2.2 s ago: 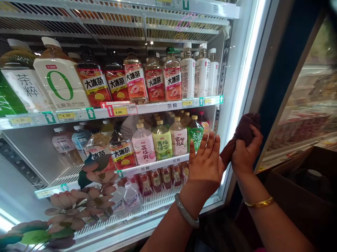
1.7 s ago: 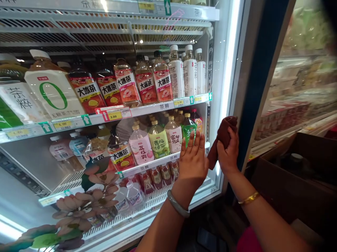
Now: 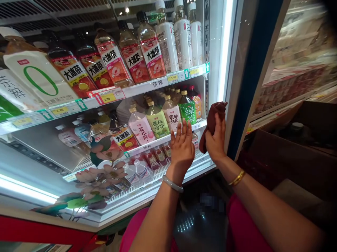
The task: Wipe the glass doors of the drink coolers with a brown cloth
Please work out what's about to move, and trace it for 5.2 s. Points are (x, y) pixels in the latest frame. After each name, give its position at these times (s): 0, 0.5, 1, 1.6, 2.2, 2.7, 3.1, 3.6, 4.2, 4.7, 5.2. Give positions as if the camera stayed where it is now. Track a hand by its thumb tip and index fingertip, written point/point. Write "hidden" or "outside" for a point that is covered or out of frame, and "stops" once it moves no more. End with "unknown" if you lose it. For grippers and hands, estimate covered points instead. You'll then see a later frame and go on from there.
brown cloth: (213, 122) (200, 120) (189, 123) (167, 130) (168, 124) (162, 128) (147, 136) (139, 131) (128, 132) (123, 132) (114, 141)
left hand: (189, 142)/(190, 123) (182, 143)/(181, 125) (166, 152)/(165, 133) (153, 158)/(146, 141) (149, 159)/(142, 143) (144, 158)/(134, 144) (134, 161)/(119, 147) (125, 163)/(108, 150) (113, 167)/(92, 154) (105, 171)/(85, 155) (98, 177)/(75, 162)
right hand: (207, 131)/(214, 114) (196, 136)/(195, 120) (186, 140)/(182, 124) (170, 146)/(162, 136) (171, 142)/(161, 131) (165, 146)/(155, 135) (154, 152)/(139, 148) (147, 151)/(130, 145) (137, 153)/(118, 146) (133, 154)/(111, 146) (126, 163)/(103, 159)

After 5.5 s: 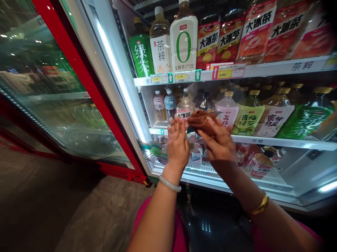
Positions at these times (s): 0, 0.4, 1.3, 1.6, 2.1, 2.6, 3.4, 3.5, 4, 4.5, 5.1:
brown cloth: (203, 121) (190, 127) (172, 126) (167, 124) (163, 127) (155, 124) (167, 136) (168, 137) (197, 134) (213, 131) (235, 135)
left hand: (182, 138)/(182, 118) (176, 137)/(174, 118) (165, 131)/(159, 116) (162, 132)/(155, 117) (156, 134)/(146, 116) (152, 132)/(144, 119) (141, 132)/(132, 123) (146, 133)/(137, 123) (191, 144)/(179, 124) (212, 147)/(200, 126) (241, 147)/(222, 123)
right hand: (206, 140)/(195, 131) (197, 141)/(186, 134) (179, 140)/(169, 133) (175, 137)/(166, 131) (166, 140)/(157, 135) (159, 137)/(151, 132) unknown

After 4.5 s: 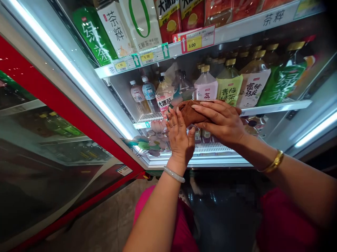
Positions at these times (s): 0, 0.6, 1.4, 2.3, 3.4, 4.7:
brown cloth: (192, 113) (214, 113) (242, 102) (250, 102) (335, 77) (298, 90)
left hand: (194, 129)/(177, 111) (220, 123)/(200, 103) (245, 118)/(222, 95) (251, 113)/(234, 91) (261, 113)/(258, 89) (263, 112)/(266, 88)
right hand: (199, 127)/(193, 126) (218, 128)/(214, 124) (247, 120)/(242, 121) (260, 115)/(257, 114) (314, 100)/(303, 97) (301, 109)/(290, 107)

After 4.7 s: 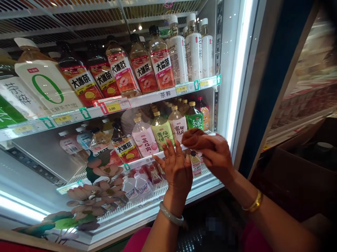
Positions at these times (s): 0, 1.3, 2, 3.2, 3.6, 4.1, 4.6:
brown cloth: (196, 139) (192, 149) (207, 151) (234, 151) (230, 152) (229, 154) (225, 153)
left hand: (182, 157)/(174, 141) (184, 156)/(177, 140) (193, 159)/(188, 143) (217, 166)/(219, 150) (212, 162)/(211, 145) (213, 161)/(212, 145) (211, 163)/(212, 146)
right hand: (202, 152)/(195, 152) (199, 155)/(195, 156) (213, 151)/(208, 150) (231, 150)/(234, 140) (230, 152)/(230, 143) (223, 156)/(222, 148) (225, 152)/(227, 142)

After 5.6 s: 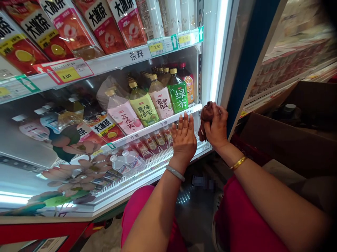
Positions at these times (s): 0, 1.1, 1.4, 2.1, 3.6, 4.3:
brown cloth: (207, 119) (181, 134) (181, 133) (169, 144) (152, 148) (136, 159)
left hand: (191, 133)/(191, 116) (177, 141)/(175, 125) (172, 143)/(167, 127) (161, 149)/(155, 133) (144, 159)/(135, 144) (142, 159)/(130, 145)
right hand: (204, 124)/(207, 105) (185, 135)/(181, 122) (181, 136)/(179, 120) (172, 140)/(164, 130) (153, 149)/(138, 144) (143, 158)/(126, 154)

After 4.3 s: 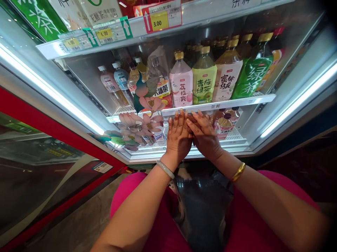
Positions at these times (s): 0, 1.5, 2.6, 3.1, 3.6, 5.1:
brown cloth: (193, 127) (212, 123) (190, 127) (183, 131) (187, 121) (188, 130)
left hand: (189, 131)/(187, 113) (189, 131)/(189, 112) (186, 130)/(181, 111) (181, 129)/(174, 110) (178, 130)/(175, 109) (180, 132)/(177, 113)
right hand: (194, 130)/(190, 119) (209, 123)/(210, 108) (193, 127)/(188, 117) (184, 130)/(178, 119) (189, 123)/(183, 115) (192, 132)/(183, 127)

